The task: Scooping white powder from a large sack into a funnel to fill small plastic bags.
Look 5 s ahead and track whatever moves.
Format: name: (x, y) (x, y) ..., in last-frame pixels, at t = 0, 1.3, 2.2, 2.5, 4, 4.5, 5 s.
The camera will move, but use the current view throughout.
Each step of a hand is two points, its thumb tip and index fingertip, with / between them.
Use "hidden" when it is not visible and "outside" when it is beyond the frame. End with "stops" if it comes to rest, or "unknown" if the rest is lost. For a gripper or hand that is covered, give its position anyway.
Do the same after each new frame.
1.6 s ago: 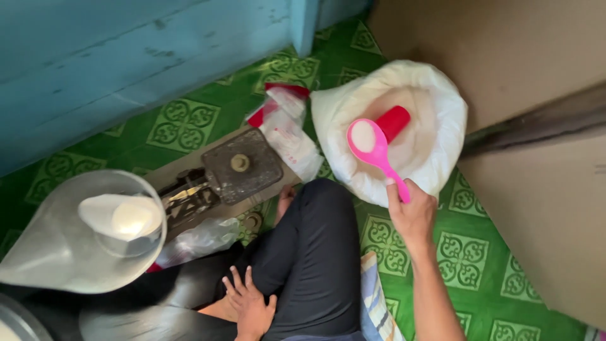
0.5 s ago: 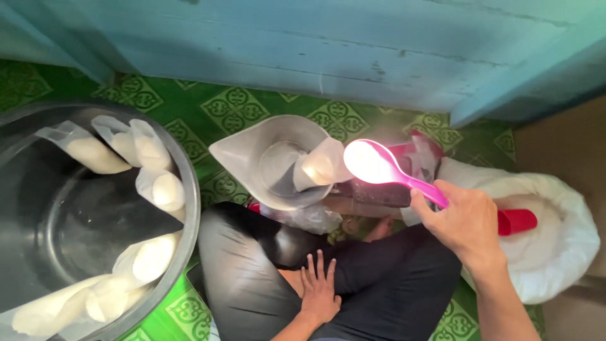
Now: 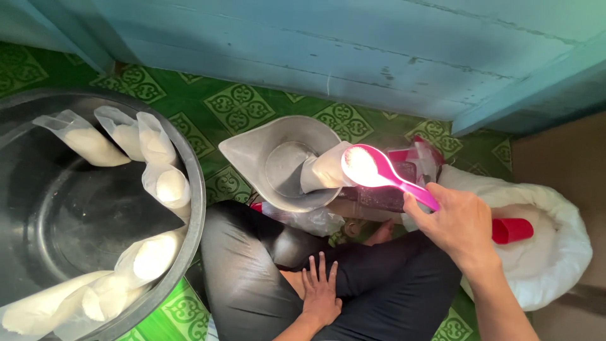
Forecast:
pink plastic spoon: (386, 175) (363, 170) (360, 170) (361, 170) (369, 169) (373, 170) (377, 166)
right hand: (412, 199)/(434, 207) (386, 187)/(410, 189) (380, 186)/(407, 188) (381, 187)/(409, 190) (389, 189)/(418, 192) (396, 191)/(417, 198) (398, 189)/(414, 190)

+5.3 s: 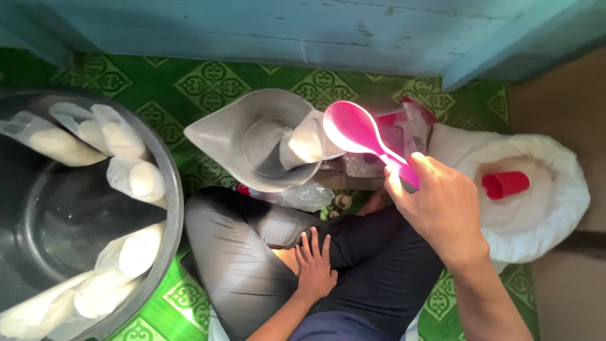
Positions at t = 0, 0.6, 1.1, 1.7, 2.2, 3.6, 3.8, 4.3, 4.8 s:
pink plastic spoon: (370, 142) (502, 180) (518, 223) (504, 214) (492, 197) (499, 215) (500, 216) (504, 219) (537, 198)
right hand: (393, 171)/(414, 179) (513, 209)/(516, 229) (531, 243)/(526, 261) (509, 230)/(506, 244) (492, 211)/(488, 221) (498, 238)/(485, 251) (495, 239)/(484, 253) (497, 240)/(487, 255) (540, 226)/(530, 246)

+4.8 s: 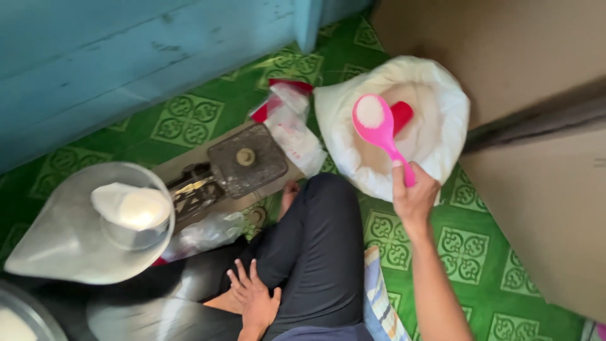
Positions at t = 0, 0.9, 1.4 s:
pink plastic spoon: (383, 137) (144, 222) (109, 241)
left hand: (278, 290)/(251, 264) (273, 297)/(248, 270) (272, 297)/(237, 276)
right hand: (397, 165)/(401, 187) (178, 231)/(175, 211) (141, 247)/(132, 231)

